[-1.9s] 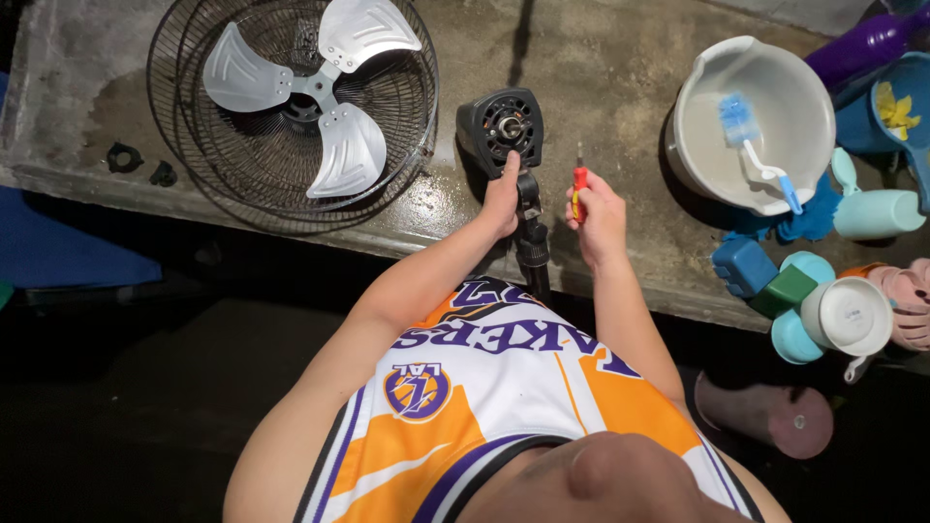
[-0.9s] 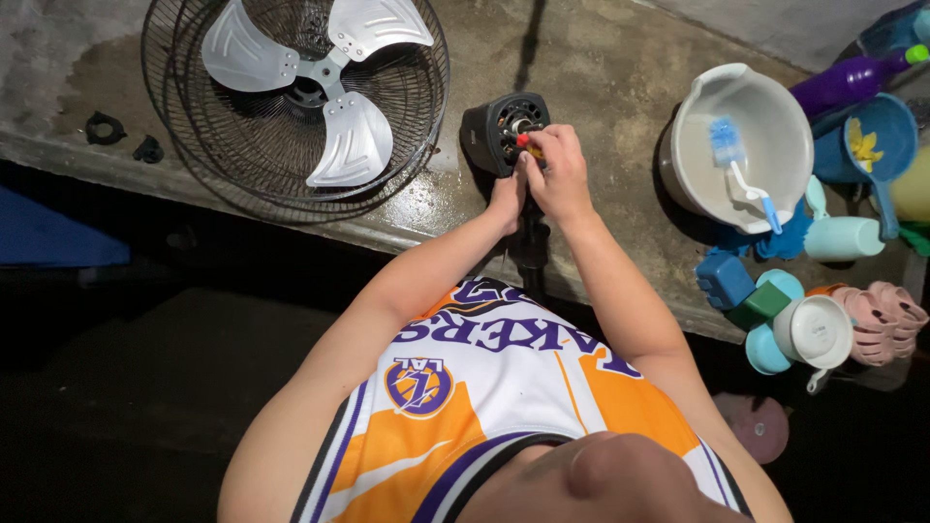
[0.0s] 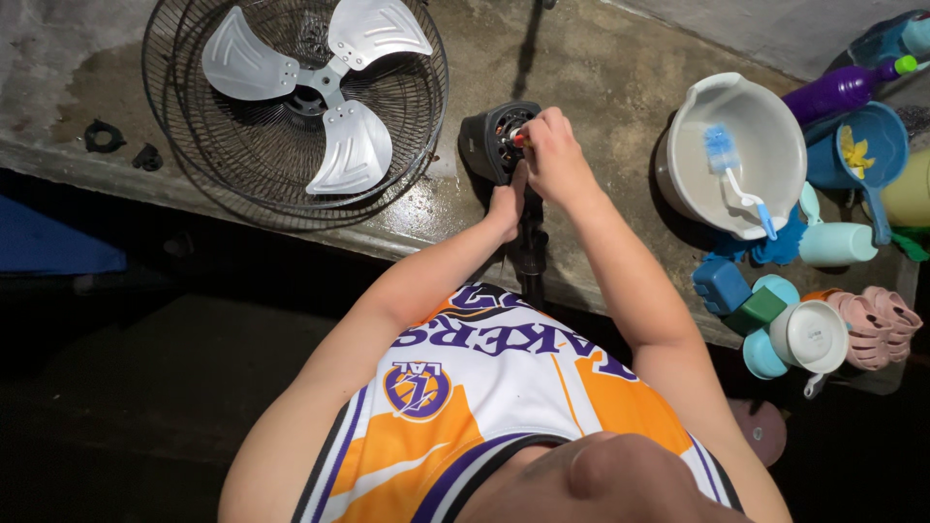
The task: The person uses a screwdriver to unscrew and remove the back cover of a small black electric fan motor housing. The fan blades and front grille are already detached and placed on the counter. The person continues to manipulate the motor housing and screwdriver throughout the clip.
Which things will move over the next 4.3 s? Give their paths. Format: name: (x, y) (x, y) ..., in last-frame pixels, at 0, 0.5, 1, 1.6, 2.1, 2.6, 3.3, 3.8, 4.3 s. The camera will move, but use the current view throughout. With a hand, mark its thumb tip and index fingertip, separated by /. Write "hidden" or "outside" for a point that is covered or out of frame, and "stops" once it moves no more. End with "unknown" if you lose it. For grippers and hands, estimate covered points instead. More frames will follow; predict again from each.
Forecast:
left hand: (523, 162)/(537, 179) (521, 160)/(527, 165) (521, 152)/(533, 175) (523, 150)/(536, 162) (524, 153)/(531, 156) (525, 152)/(537, 167) (526, 150)/(539, 176) stops
right hand: (529, 155)/(526, 136) (518, 143)/(523, 132) (518, 121)/(544, 116) (521, 129)/(531, 120) (529, 145)/(525, 134) (512, 130)/(538, 107) (520, 125)/(537, 110) stops

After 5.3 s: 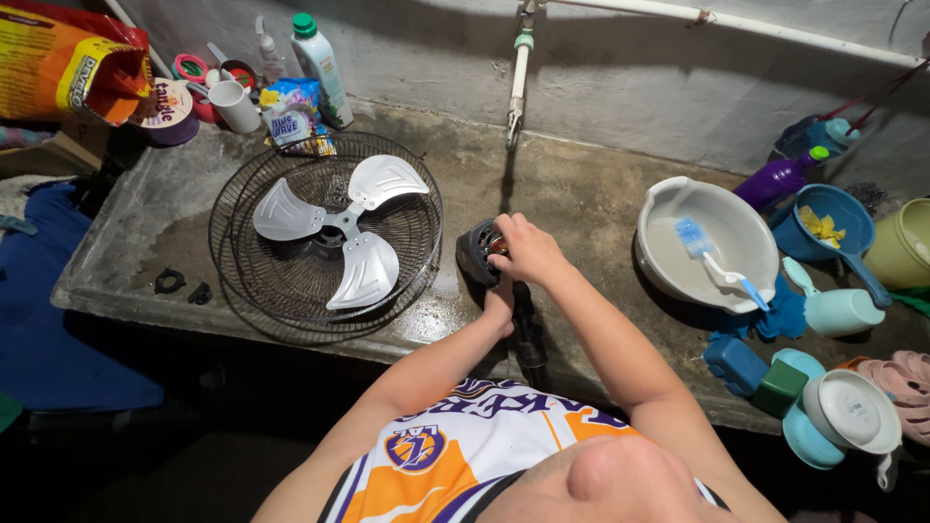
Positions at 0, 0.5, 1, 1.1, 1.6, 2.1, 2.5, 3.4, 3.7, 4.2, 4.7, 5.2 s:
right hand: (493, 261)/(501, 232) (482, 244)/(512, 220) (497, 237)/(514, 228) (497, 238)/(511, 229) (497, 240)/(511, 229) (495, 242)/(508, 230) (495, 244)/(505, 233) stops

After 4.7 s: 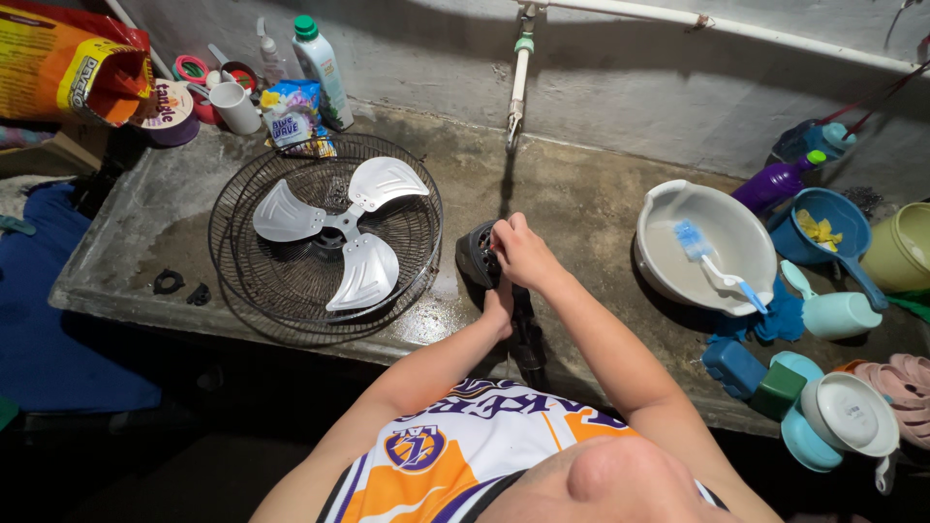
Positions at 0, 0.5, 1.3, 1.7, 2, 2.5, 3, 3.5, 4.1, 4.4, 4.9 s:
right hand: (497, 250)/(498, 240) (497, 250)/(497, 237) (501, 256)/(496, 250) (482, 261)/(492, 227) (477, 257)/(497, 210) (489, 240)/(509, 235) (489, 244)/(504, 237) (490, 246)/(503, 238) (493, 250)/(500, 239) (495, 253)/(499, 241) (497, 257)/(499, 245)

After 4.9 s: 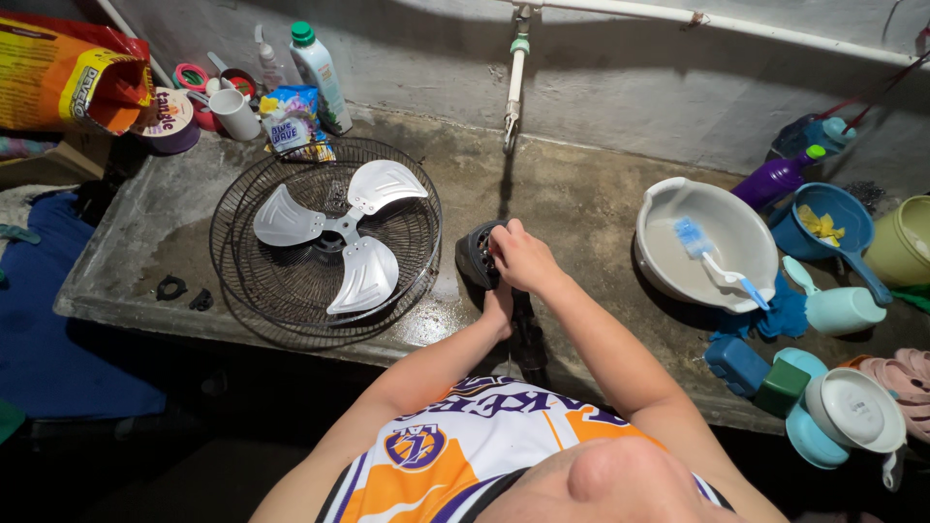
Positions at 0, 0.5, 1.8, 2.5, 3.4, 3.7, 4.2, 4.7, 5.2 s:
right hand: (496, 256)/(497, 245) (501, 260)/(496, 251) (481, 245)/(509, 221) (492, 245)/(504, 240) stops

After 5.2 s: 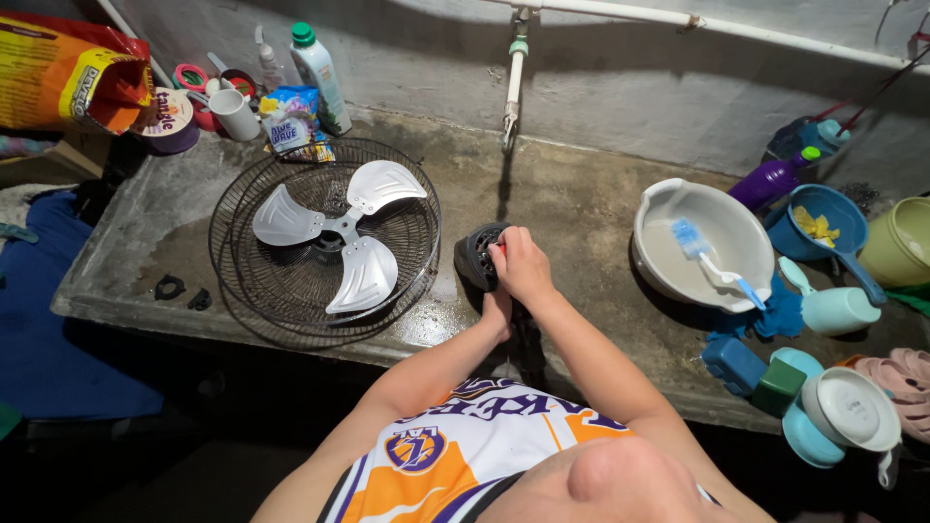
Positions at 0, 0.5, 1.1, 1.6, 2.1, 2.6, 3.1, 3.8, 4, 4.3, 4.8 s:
left hand: (506, 274)/(520, 281) (503, 274)/(519, 285) (503, 272)/(514, 274) (498, 268)/(518, 282) (501, 286)/(516, 282) (502, 276)/(512, 277) (501, 273)/(512, 276) (499, 274)/(519, 303) (498, 276)/(514, 289) (500, 277)/(513, 288) (499, 278)/(516, 296)
right hand: (492, 248)/(503, 241) (492, 248)/(503, 244) (492, 254)/(500, 245) (494, 262)/(501, 248) (488, 265)/(502, 252) (490, 257)/(505, 252) (494, 259)/(504, 251) (497, 263)/(500, 257) (504, 270)/(497, 257) stops

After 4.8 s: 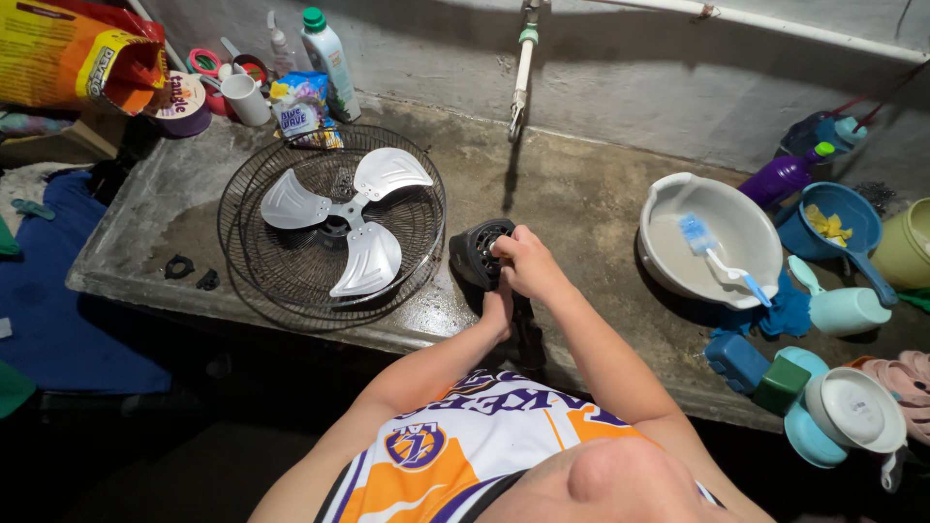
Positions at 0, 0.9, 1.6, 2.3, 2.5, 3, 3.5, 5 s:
black fan motor housing: (480, 253) (483, 248) (481, 251) (483, 256) (487, 251) (482, 255) (501, 254) (500, 246)
left hand: (503, 269)/(520, 286) (507, 264)/(519, 275) (505, 266)/(514, 275) (509, 272)/(516, 278) (516, 279)/(524, 287) (479, 269)/(504, 266) (543, 302)/(536, 292) (549, 290)/(540, 288)
right hand: (506, 265)/(496, 251) (505, 238)/(518, 233) (501, 249)/(511, 239) (503, 260)/(501, 248) (483, 254)/(497, 246) (491, 254)/(500, 245) (509, 256)/(516, 248) (515, 259)/(506, 247)

